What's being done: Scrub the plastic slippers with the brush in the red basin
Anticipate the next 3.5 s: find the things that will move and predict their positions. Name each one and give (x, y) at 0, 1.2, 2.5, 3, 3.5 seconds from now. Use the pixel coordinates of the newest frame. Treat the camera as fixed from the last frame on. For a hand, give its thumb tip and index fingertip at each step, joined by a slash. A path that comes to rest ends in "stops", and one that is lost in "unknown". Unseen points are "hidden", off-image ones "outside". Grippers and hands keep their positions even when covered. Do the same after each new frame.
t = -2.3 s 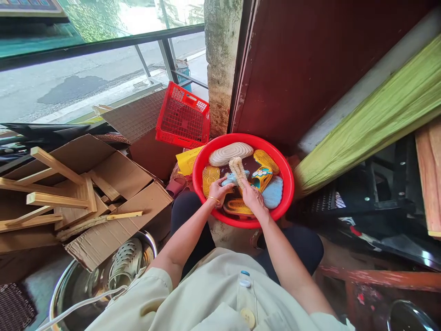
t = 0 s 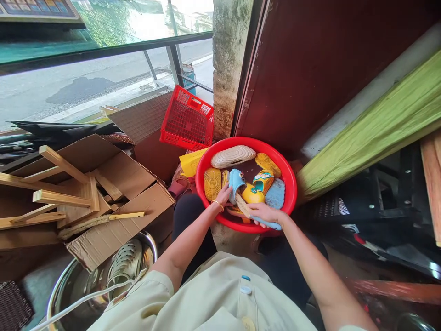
scrub brush with light blue handle: (252, 214) (246, 211) (265, 188) (271, 179) hidden
light blue clog with cartoon charm: (236, 183) (236, 185) (245, 175) (250, 171) (251, 178)
left hand: (234, 186)/(230, 183) (235, 187)/(233, 180) (243, 187)/(241, 178) (246, 184)/(247, 177) (254, 183)/(249, 167)
right hand: (248, 213)/(243, 212) (242, 205)/(238, 203) (263, 195)/(262, 183) (269, 189)/(270, 178) unknown

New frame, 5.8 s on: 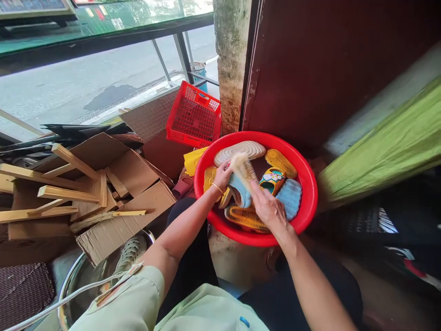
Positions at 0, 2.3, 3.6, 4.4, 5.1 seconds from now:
scrub brush with light blue handle: (249, 178) (266, 183) (259, 182) (250, 183) (265, 182)
light blue clog with cartoon charm: (240, 189) (241, 189) (247, 186) (250, 183) (263, 199)
left hand: (240, 167)/(238, 164) (242, 171)/(235, 163) (248, 172)/(251, 172) (248, 172)/(249, 168) (249, 171)/(247, 163)
right hand: (256, 196)/(253, 180) (268, 198)/(267, 184) (260, 198)/(260, 181) (254, 203)/(256, 184) (271, 204)/(269, 185)

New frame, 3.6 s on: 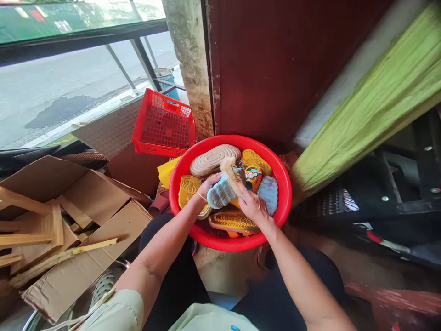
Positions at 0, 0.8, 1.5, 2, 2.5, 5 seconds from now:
scrub brush with light blue handle: (236, 184) (228, 187) (242, 184) (241, 189) (244, 189) (276, 186)
light blue clog with cartoon charm: (224, 190) (227, 187) (240, 200) stops
beige clog: (215, 159) (215, 159) (215, 159) (221, 160) (226, 154) (215, 173)
left hand: (224, 176)/(228, 175) (224, 176)/(226, 171) (225, 175)/(223, 166) (218, 170)/(211, 158) (221, 166)/(216, 152) (208, 170)/(205, 173)
right hand: (240, 200)/(237, 183) (233, 206)/(233, 187) (250, 204)/(246, 185) (249, 209)/(243, 191) (252, 208)/(246, 190) (274, 195)/(274, 180)

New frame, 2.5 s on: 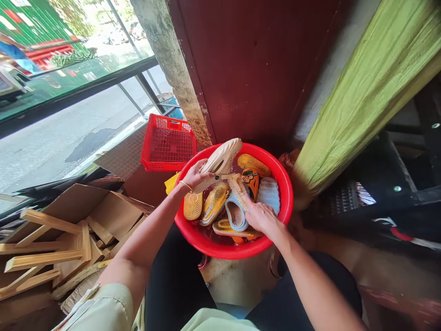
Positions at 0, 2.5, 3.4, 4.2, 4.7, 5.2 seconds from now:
scrub brush with light blue handle: (240, 194) (272, 188) (271, 195) (270, 193) (242, 197) (231, 218)
beige clog: (218, 163) (211, 182) (207, 169) stops
small yellow slipper: (254, 165) (254, 165) (254, 165) (236, 151) (212, 193) (216, 196)
left hand: (214, 175)/(210, 162) (206, 180)/(204, 183) (244, 170)/(249, 159) (240, 161)/(237, 154) (197, 187)/(207, 192) (215, 206)/(217, 203)
right hand: (250, 213)/(243, 195) (270, 197)/(270, 181) (275, 205)/(267, 191) (276, 206)/(268, 191) (243, 207)/(240, 192) (235, 226)/(228, 211)

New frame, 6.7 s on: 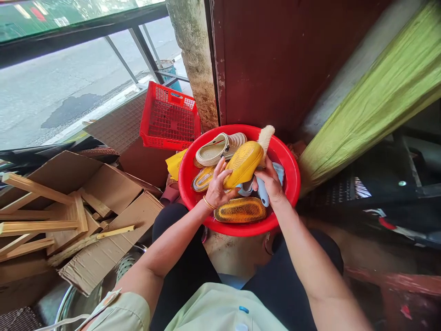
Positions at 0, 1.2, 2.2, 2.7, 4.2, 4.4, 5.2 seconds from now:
scrub brush with light blue handle: (263, 163) (245, 201) (245, 198) (237, 205) (243, 199) (243, 198) (244, 194)
small yellow slipper: (243, 165) (230, 166) (233, 166) (222, 160) (227, 167) stops
left hand: (238, 189)/(231, 174) (225, 170)/(231, 169) (229, 168)/(234, 171) (216, 163)/(220, 160) (223, 167)/(226, 166) stops
right hand: (254, 170)/(254, 157) (235, 184)/(232, 176) (236, 181)/(233, 176) (235, 211)/(225, 200) (239, 203)/(233, 194) unknown

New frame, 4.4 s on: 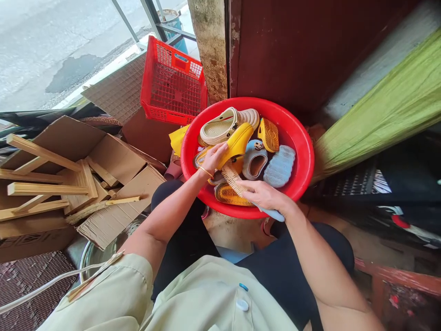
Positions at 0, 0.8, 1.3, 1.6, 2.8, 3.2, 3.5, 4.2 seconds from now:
scrub brush with light blue handle: (248, 181) (249, 177) (258, 188) (253, 186) (246, 179) (259, 158) (242, 164) (244, 169)
small yellow slipper: (234, 146) (234, 143) (244, 152) (238, 153) (232, 157) (237, 158) (232, 156) (228, 160)
left hand: (227, 144)/(231, 144) (226, 145)/(231, 147) (236, 152)/(239, 158) (229, 150)/(237, 159) (238, 168)/(239, 157) (229, 172)/(235, 158) (226, 173)/(225, 143) (227, 168)/(223, 149)

